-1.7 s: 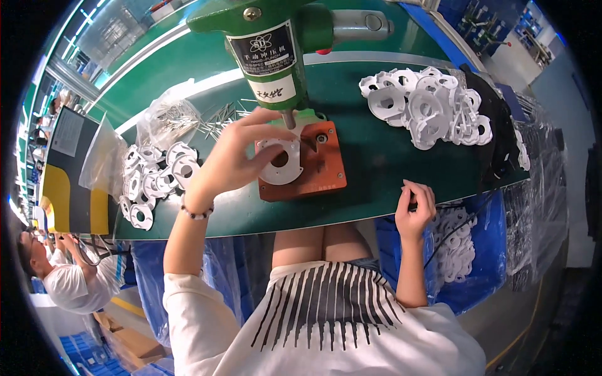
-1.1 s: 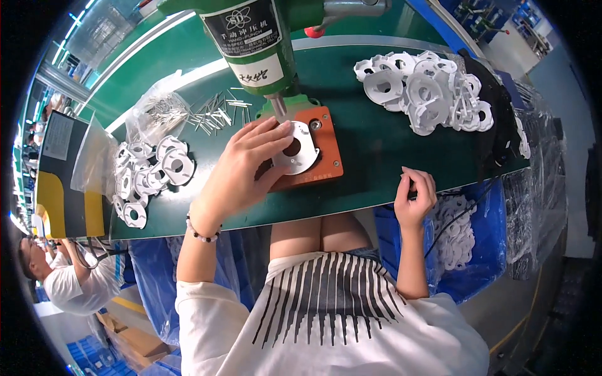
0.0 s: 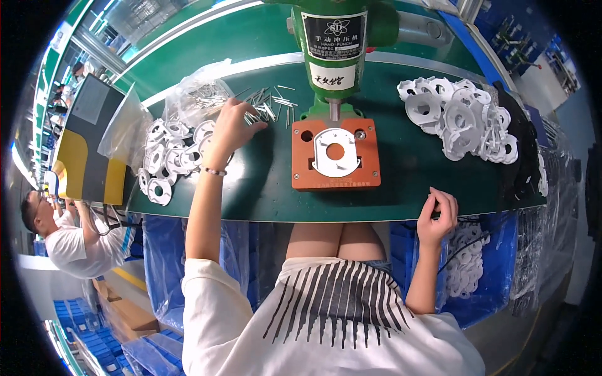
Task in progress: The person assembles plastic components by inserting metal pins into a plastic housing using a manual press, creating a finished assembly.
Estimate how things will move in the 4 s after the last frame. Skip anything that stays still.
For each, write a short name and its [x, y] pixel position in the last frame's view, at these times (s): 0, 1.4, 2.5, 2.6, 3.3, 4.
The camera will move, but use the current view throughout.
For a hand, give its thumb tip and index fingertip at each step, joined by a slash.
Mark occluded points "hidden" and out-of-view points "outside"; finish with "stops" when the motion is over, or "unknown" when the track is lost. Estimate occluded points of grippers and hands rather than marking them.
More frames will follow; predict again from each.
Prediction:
metal press lever with red knob: [371, 49] [371, 49] [371, 49] [371, 49] [371, 49] outside
thin metal pin: hidden [294, 120] [332, 128] [332, 128] [329, 124] hidden
left hand: [257, 123]/[250, 114] [290, 122]/[293, 109] [328, 124]/[328, 116] [328, 124]/[329, 116] [328, 127]/[321, 110] outside
right hand: [433, 194]/[431, 189] [432, 195]/[433, 190] [328, 206]/[330, 182] [328, 206]/[330, 182] [326, 204]/[328, 179] [318, 206]/[320, 183]

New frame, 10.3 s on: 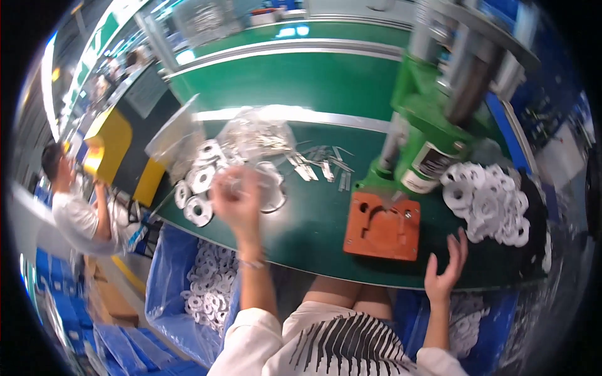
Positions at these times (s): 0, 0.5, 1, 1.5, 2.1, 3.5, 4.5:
white plastic ring housing: hidden hidden hidden [487, 224] [381, 221] [380, 228] [380, 228]
left hand: [256, 171]/[244, 167] [393, 370]/[417, 357] outside [371, 341]/[385, 331] [365, 253]/[372, 231] [331, 177]/[325, 168] [324, 171]/[321, 167]
right hand: [436, 255]/[450, 237] [462, 237]/[466, 229] [497, 227]/[502, 219] [492, 223]/[497, 220] [374, 253]/[379, 242] [393, 271]/[409, 244] [402, 263]/[406, 246]

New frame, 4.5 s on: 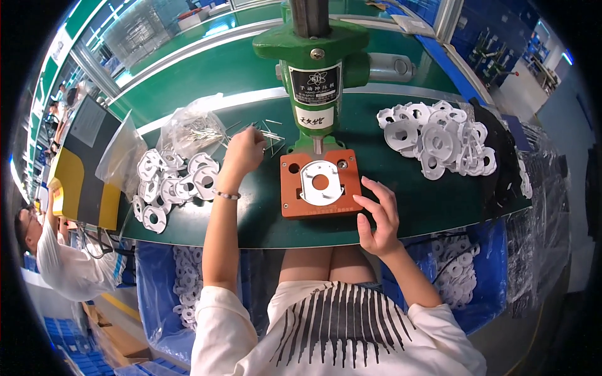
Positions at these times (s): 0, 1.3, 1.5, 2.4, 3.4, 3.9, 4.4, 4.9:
metal press lever with red knob: hidden hidden hidden hidden hidden [435, 169] outside hidden
thin metal pin: [260, 134] [316, 161] [315, 162] [316, 164] [326, 160] hidden hidden hidden
left hand: [264, 145]/[261, 142] [313, 160]/[310, 155] [311, 159]/[308, 154] [313, 166]/[312, 157] [311, 157]/[324, 146] [319, 155]/[331, 149] [322, 164]/[323, 160] [321, 173]/[323, 158]

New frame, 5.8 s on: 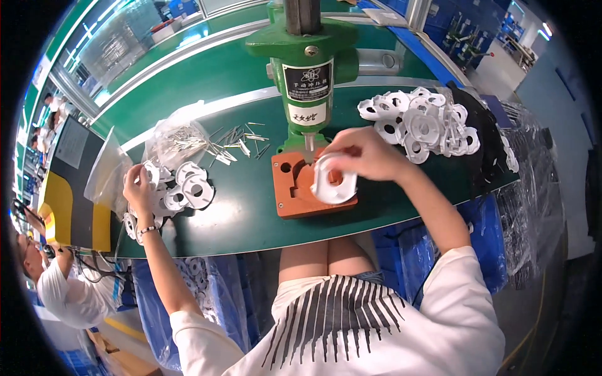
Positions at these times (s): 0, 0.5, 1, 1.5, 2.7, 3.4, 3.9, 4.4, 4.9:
white plastic ring housing: [334, 179] [316, 184] [313, 179] stops
thin metal pin: hidden hidden hidden hidden [299, 151] [277, 156] [300, 153] [309, 160] [309, 157]
left hand: [142, 169]/[140, 165] [161, 174]/[157, 160] [320, 224]/[325, 196] [322, 225]/[319, 190] [293, 144]/[294, 140] [272, 154]/[279, 139] [292, 153]/[295, 145] [306, 157]/[301, 154] [308, 154]/[302, 154]
right hand: [330, 164]/[325, 157] [312, 156]/[312, 153] [334, 201]/[327, 160] [333, 195]/[330, 162] [355, 184]/[348, 173] [343, 205]/[338, 188] stops

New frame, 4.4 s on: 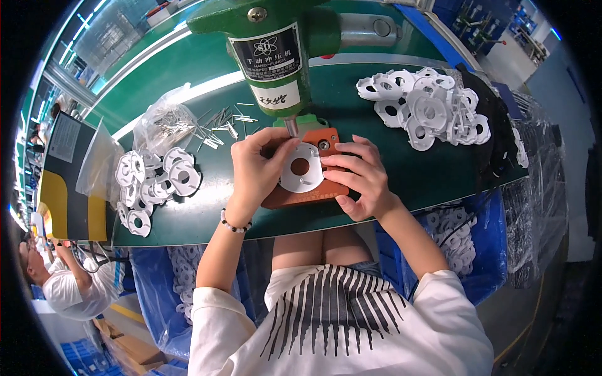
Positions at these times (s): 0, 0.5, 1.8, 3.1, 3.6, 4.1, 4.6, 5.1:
white plastic ring housing: [300, 167] [300, 167] [300, 167] [300, 167] [300, 167] [300, 167] [299, 166] [130, 168]
metal press lever with red knob: hidden hidden hidden outside [431, 145] hidden hidden hidden
left hand: [294, 140]/[288, 137] [296, 137]/[289, 137] [296, 150]/[295, 138] [301, 151]/[283, 110] [292, 147]/[286, 112] [306, 161]/[299, 134] [309, 184]/[281, 142] [137, 166]/[117, 162]
right hand: [334, 196]/[328, 176] [336, 194]/[330, 173] [340, 30]/[325, 28] outside [378, 258]/[381, 261] unknown

